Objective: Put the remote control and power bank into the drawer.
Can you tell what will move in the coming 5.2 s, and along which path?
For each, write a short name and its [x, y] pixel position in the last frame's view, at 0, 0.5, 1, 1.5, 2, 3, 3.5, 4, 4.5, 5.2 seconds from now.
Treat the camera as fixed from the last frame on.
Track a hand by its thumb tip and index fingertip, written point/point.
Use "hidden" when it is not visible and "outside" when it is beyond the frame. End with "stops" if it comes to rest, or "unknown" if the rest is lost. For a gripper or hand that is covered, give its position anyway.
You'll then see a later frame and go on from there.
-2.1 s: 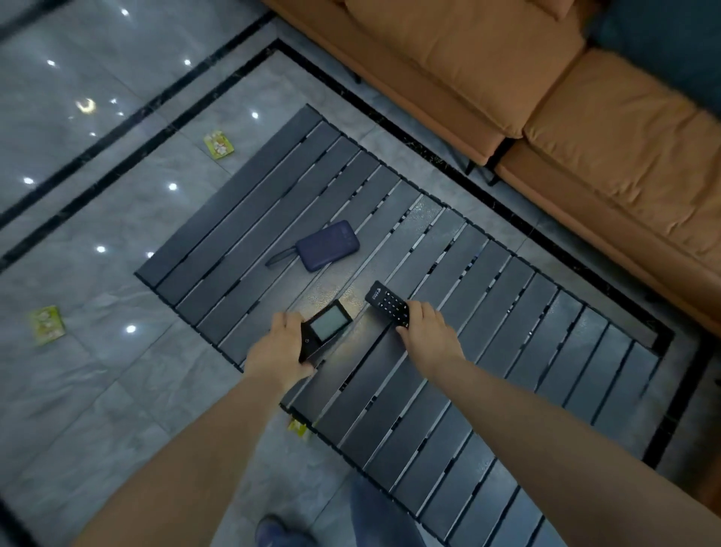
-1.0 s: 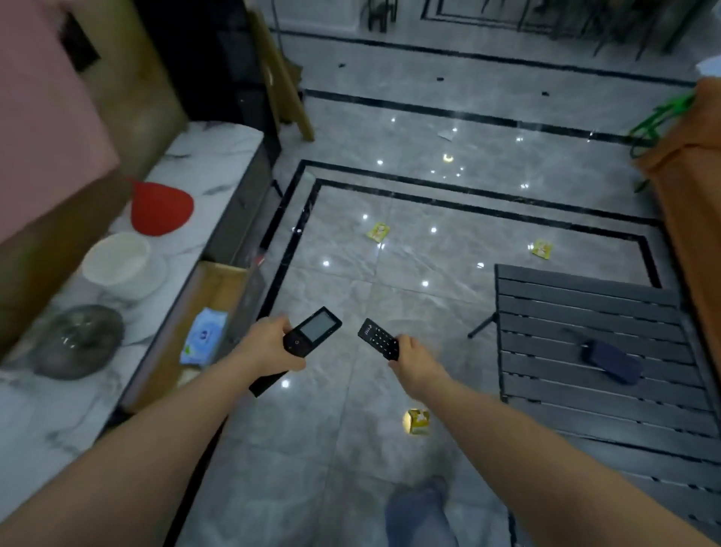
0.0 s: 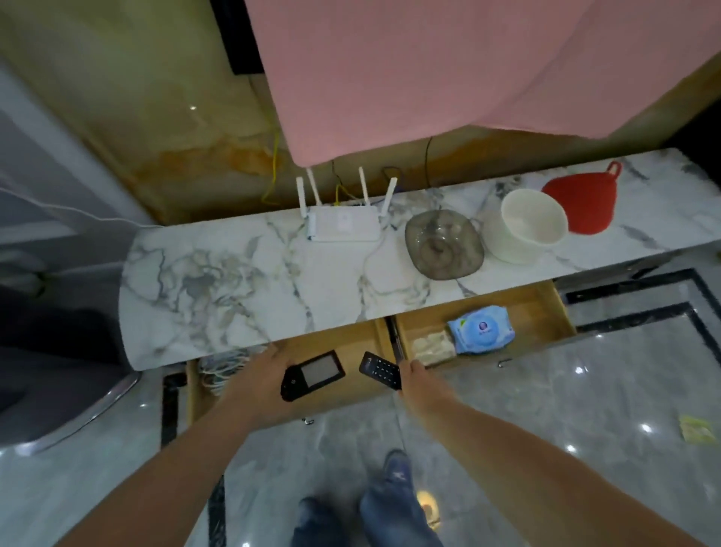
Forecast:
black remote with display screen: [295, 381] [293, 383] [304, 387] [315, 389] [325, 359] [318, 347] stops
small black remote with buttons: [386, 372] [339, 353] [312, 337] stops
left hand: [307, 402]/[294, 372] [284, 393]/[281, 363] [278, 402]/[288, 376] [291, 405]/[301, 378] [305, 378]/[315, 355] [333, 353]/[333, 348] [408, 324]/[405, 326] [570, 339]/[563, 327] outside outside
right hand: [402, 386]/[404, 364] [355, 362]/[346, 344] [327, 343]/[314, 328] [324, 341]/[316, 332] [345, 353]/[351, 346] [369, 342]/[363, 338] [423, 331]/[423, 325] [587, 373]/[597, 366] outside outside

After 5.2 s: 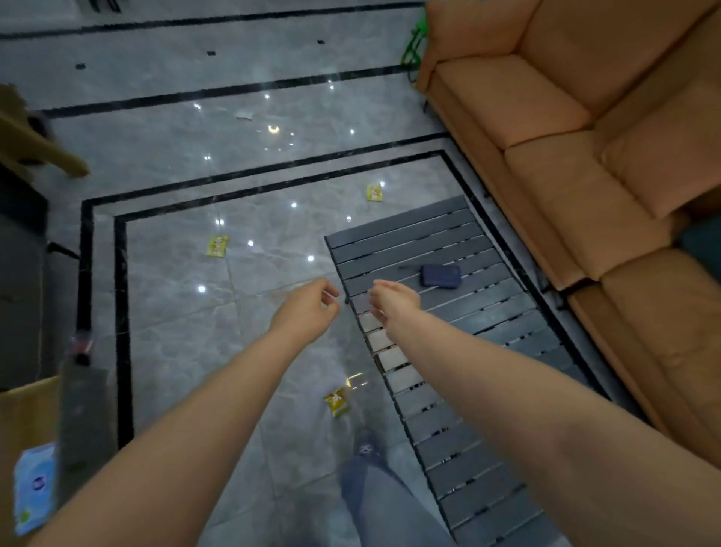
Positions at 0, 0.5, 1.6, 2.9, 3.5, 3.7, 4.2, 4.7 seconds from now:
dark blue power bank with strap: [440, 275] [440, 275] [445, 275] [242, 379] outside outside outside outside
left hand: [336, 301]/[338, 297] [421, 281]/[416, 274] [404, 315]/[405, 299] [238, 375]/[229, 375] outside outside outside outside
right hand: [371, 293]/[371, 283] [436, 273]/[443, 269] [445, 287]/[438, 260] [249, 398]/[239, 369] outside outside outside outside

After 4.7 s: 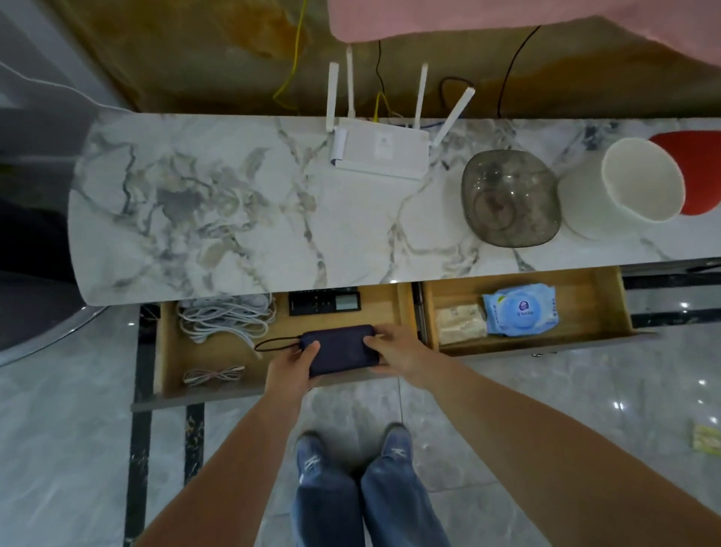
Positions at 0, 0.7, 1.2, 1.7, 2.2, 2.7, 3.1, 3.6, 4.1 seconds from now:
dark blue power bank with strap: [340, 350] [323, 342] [322, 349] [325, 352] [325, 352] [325, 352] hidden hidden hidden
wooden drawer with white cables: [287, 342] [287, 342] [287, 342] [287, 342] [288, 332] [289, 308] [288, 292] stops
left hand: [319, 343]/[319, 346] [307, 347]/[306, 342] [304, 351]/[298, 335] [303, 356]/[311, 356] [300, 395]/[298, 381] [301, 360]/[289, 343] [308, 317]/[294, 292] [336, 320]/[334, 316] [454, 375]/[456, 370]
right hand: [364, 339]/[362, 335] [341, 337]/[337, 332] [340, 344]/[334, 321] [350, 364]/[338, 363] [348, 401]/[342, 379] [352, 362]/[356, 336] [343, 322]/[344, 292] [381, 349]/[375, 342] [486, 360]/[488, 348]

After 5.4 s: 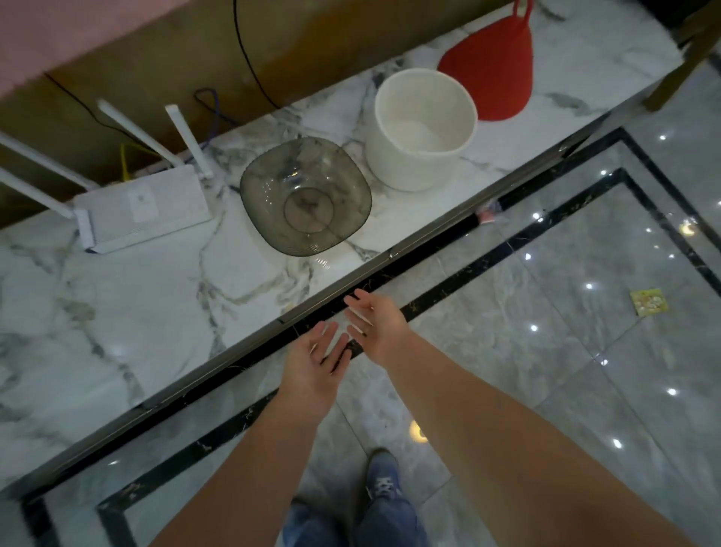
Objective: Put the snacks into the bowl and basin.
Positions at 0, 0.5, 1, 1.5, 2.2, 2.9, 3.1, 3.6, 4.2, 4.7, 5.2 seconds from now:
left hand: [321, 334]/[329, 324] [404, 386]/[415, 368] outside unknown
right hand: [355, 300]/[349, 293] [458, 367]/[445, 352] unknown

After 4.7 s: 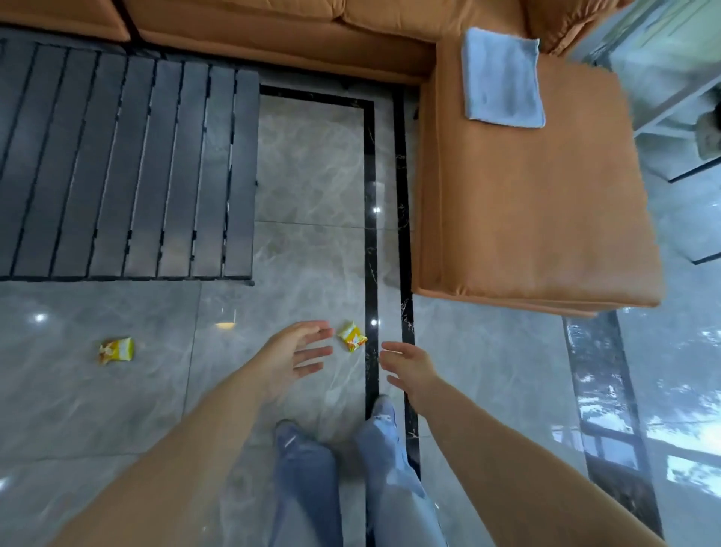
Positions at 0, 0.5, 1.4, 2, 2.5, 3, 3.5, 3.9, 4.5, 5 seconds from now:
yellow snack packet: [353, 336] [353, 336] [345, 336] [286, 354] [154, 447] outside outside outside outside [56, 407]
left hand: [316, 327]/[327, 325] [312, 312]/[317, 312] [302, 317]/[305, 319] [268, 345]/[267, 342] [143, 445]/[146, 435] outside outside outside outside [49, 406]/[47, 410]
right hand: [380, 360]/[380, 349] [364, 341]/[361, 320] [348, 336]/[351, 313] [270, 355]/[281, 345] [144, 449]/[154, 432] outside outside outside outside/[4, 375] [102, 362]/[106, 342]

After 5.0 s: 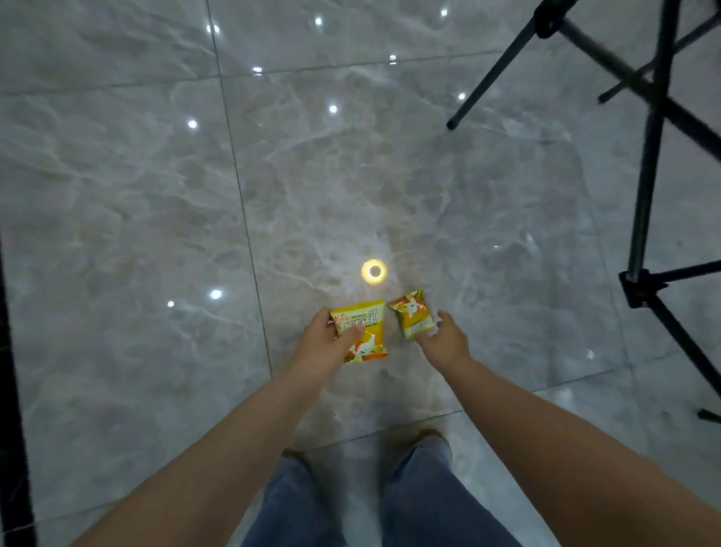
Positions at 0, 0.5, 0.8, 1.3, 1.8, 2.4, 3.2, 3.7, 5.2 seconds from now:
yellow snack packet: [359, 332] [331, 307] [280, 314] hidden hidden hidden hidden hidden hidden
yellow snack packet: [413, 314] [406, 312] [383, 308] [515, 416] hidden hidden hidden hidden outside
left hand: [360, 324]/[352, 320] [331, 305]/[326, 302] [275, 304]/[271, 298] unknown
right hand: [415, 333]/[438, 317] [400, 309]/[416, 309] [364, 312]/[388, 300] unknown

